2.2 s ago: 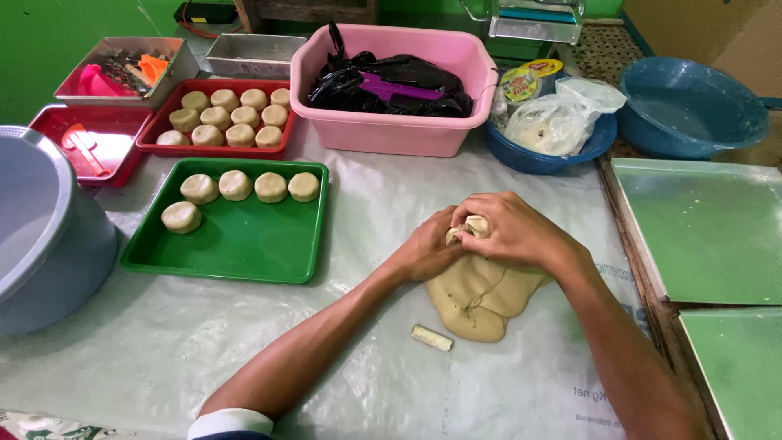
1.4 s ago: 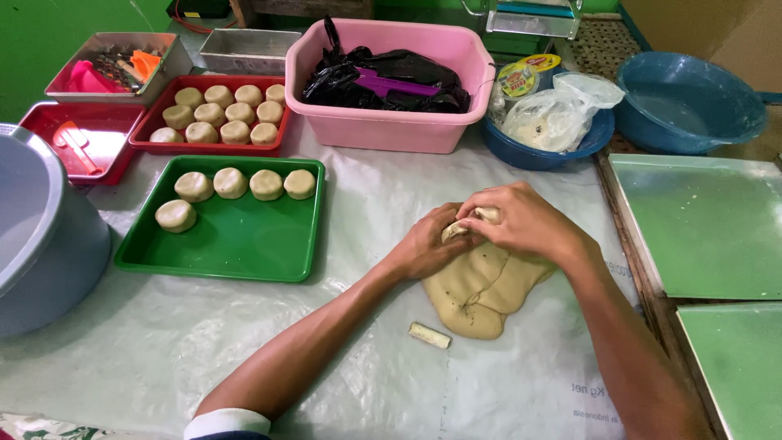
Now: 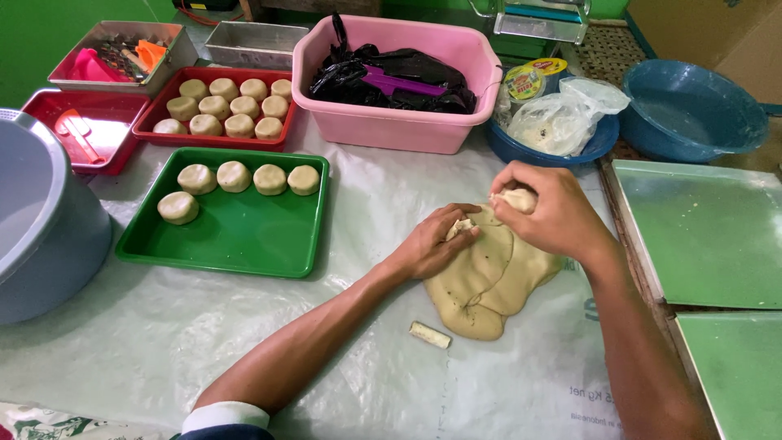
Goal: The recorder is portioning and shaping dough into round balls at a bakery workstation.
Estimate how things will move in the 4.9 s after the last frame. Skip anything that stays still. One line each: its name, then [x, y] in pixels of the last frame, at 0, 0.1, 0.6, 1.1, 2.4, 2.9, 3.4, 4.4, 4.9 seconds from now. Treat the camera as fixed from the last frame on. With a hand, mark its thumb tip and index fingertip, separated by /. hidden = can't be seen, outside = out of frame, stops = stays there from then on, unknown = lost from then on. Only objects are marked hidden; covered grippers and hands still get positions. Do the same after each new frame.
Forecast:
small beige dough piece: [519, 200] [523, 197] [528, 192] [534, 189] [499, 206] [468, 195] [433, 200] [407, 200] [409, 204]
left hand: [475, 233]/[465, 238] [476, 232]/[465, 239] [476, 229]/[462, 242] [470, 222]/[466, 244] [450, 206]/[443, 200] [419, 185]/[439, 187] [456, 191]/[467, 190] [423, 188]/[421, 185] [427, 195]/[424, 191]
right hand: [495, 211]/[498, 197] [495, 206]/[492, 199] [510, 164]/[495, 175] [513, 150]/[512, 209] [465, 189]/[480, 231] [462, 204]/[452, 187] [439, 215]/[454, 161] [444, 237]/[440, 230] [451, 236]/[446, 230]

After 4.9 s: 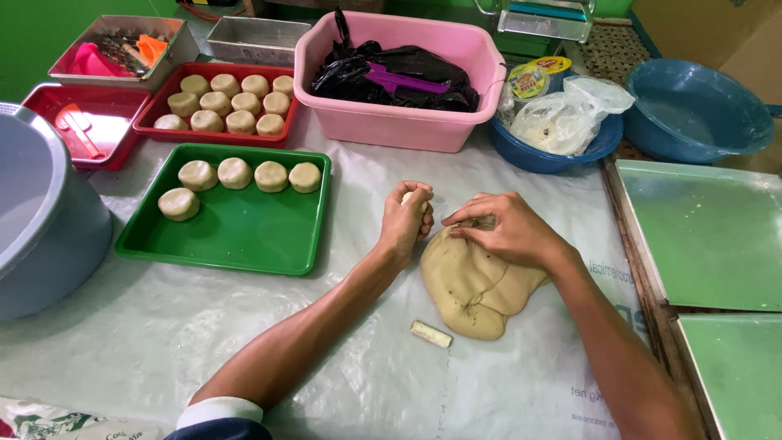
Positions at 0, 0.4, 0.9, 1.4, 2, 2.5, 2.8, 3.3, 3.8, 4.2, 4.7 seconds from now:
small beige dough piece: [411, 202] [414, 204] [416, 204] [435, 214] [431, 203] [427, 205] [419, 209] [416, 207] [416, 202] [406, 200] [418, 203]
left hand: [429, 193]/[426, 189] [432, 196]/[432, 195] [436, 198]/[435, 198] [441, 183]/[450, 195] [446, 192]/[452, 186] [439, 203]/[444, 191] [437, 186]/[442, 217] [441, 195]/[434, 221] [434, 188]/[441, 181] [429, 182]/[436, 201] [442, 178]/[433, 228]
right hand: [453, 234]/[448, 228] [457, 225]/[451, 217] [467, 224]/[458, 213] [455, 208]/[448, 193] [455, 207]/[457, 167] [457, 203]/[458, 179] [455, 204]/[456, 182] [452, 205]/[452, 186] [453, 205]/[451, 187] [450, 206]/[450, 188] [454, 202]/[453, 187]

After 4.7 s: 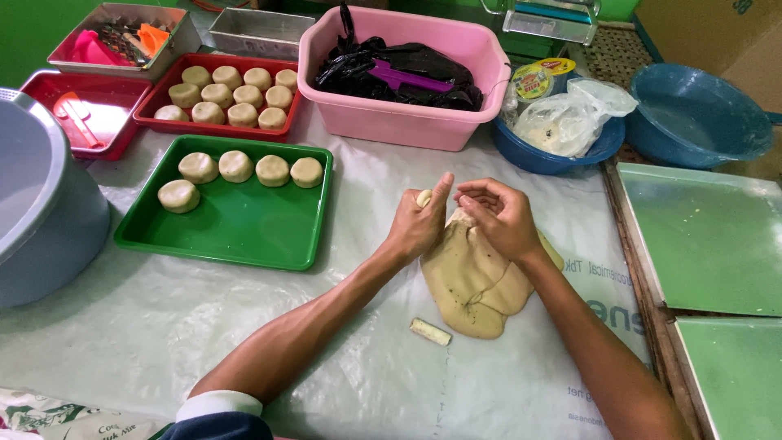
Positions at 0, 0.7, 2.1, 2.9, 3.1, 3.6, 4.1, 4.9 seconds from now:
small beige dough piece: [424, 200] [434, 205] [408, 212] [396, 210] [399, 210] [407, 210] [404, 226] [412, 228]
left hand: [449, 176]/[438, 226] [402, 149]/[450, 192] [435, 205]/[412, 171] [421, 192]/[425, 206] [423, 191]/[419, 234] [399, 191]/[422, 193] [397, 178]/[410, 201] [421, 190]/[421, 212]
right hand: [460, 200]/[459, 185] [465, 195]/[467, 168] [439, 199]/[403, 188] [429, 199]/[425, 191] [423, 204]/[422, 196] [413, 214]/[406, 191] [406, 222]/[401, 208] [413, 221]/[412, 214]

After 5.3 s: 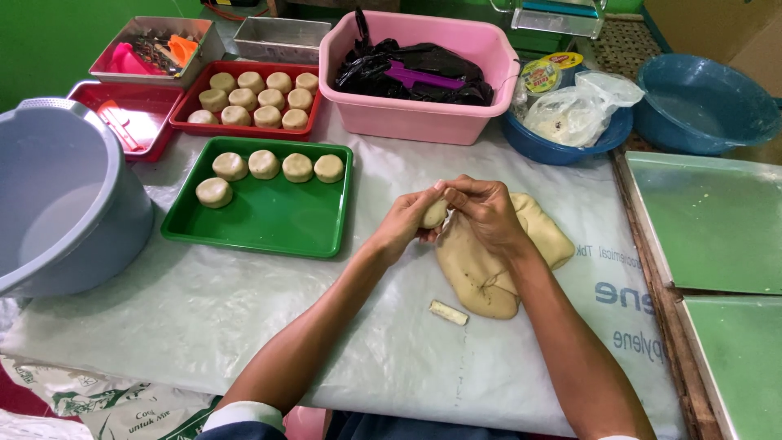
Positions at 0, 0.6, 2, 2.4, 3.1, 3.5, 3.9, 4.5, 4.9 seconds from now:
small beige dough piece: [434, 214] [421, 224] [419, 224] [412, 204] [419, 219] [433, 204] [462, 203] [474, 212] [444, 196]
left hand: [442, 180]/[445, 212] [437, 196]/[440, 207] [430, 184]/[425, 220] [440, 188]/[427, 202] [425, 179]/[425, 213] [393, 170]/[441, 184] [406, 175]/[461, 185] [419, 181]/[453, 186] [421, 175]/[444, 179]
right hand: [442, 192]/[438, 186] [456, 208]/[458, 199] [448, 222]/[450, 221] [452, 206]/[448, 191] [443, 196]/[441, 188] [417, 213]/[417, 186] [465, 175]/[446, 192] [490, 168]/[459, 205] [442, 188]/[440, 166]

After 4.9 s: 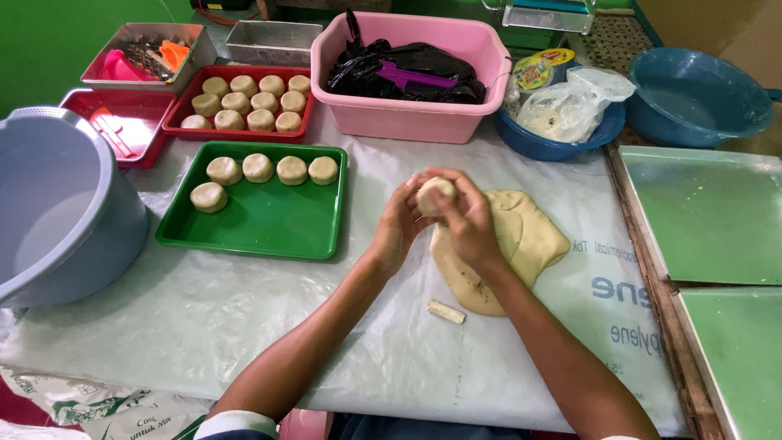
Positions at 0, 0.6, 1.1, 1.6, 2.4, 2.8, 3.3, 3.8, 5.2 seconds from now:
small beige dough piece: [435, 197] [409, 217] [404, 215] [405, 215] [427, 205] [433, 205] [433, 209] [411, 220] hidden
left hand: [412, 176]/[435, 180] [416, 183]/[420, 208] [413, 190]/[403, 220] [412, 188]/[401, 220] [427, 188]/[432, 194] [435, 187]/[445, 199] [445, 205]/[444, 211] [376, 168]/[412, 176] [458, 302]/[453, 176]
right hand: [433, 188]/[430, 167] [417, 206]/[416, 180] [420, 203]/[414, 185] [424, 201]/[415, 186] [416, 228]/[419, 166] [411, 211]/[421, 189] [420, 228]/[412, 181] [397, 223]/[390, 189] [458, 210]/[434, 166]

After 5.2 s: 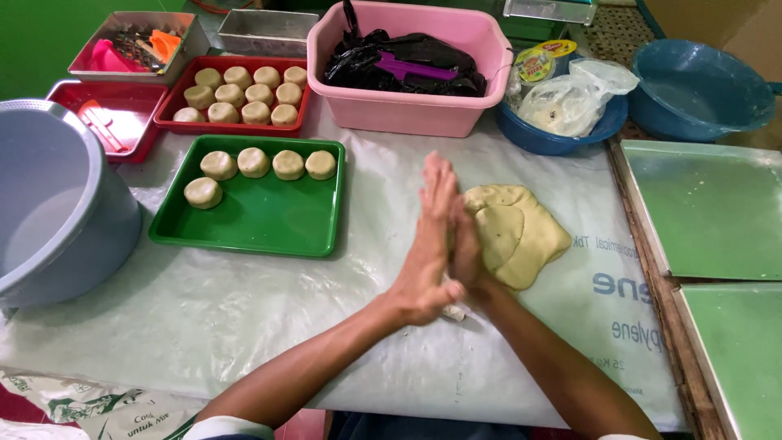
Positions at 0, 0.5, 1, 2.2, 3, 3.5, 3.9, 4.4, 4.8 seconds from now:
small beige dough piece: hidden hidden hidden hidden hidden [462, 234] [408, 235] [463, 244] [414, 227]
left hand: [461, 299]/[455, 170] [447, 225]/[412, 145] [423, 213]/[391, 137] [493, 326]/[475, 186] [473, 294]/[450, 166] [480, 301]/[449, 175] [394, 199]/[371, 129] [493, 299]/[471, 181] [393, 181]/[387, 145]
right hand: [460, 204]/[435, 159] [442, 214]/[428, 164] [422, 217]/[407, 185] [481, 169]/[449, 145] [468, 189]/[422, 167] [529, 169]/[470, 128] [426, 219]/[402, 190] [487, 175]/[460, 145] [432, 220]/[411, 180]

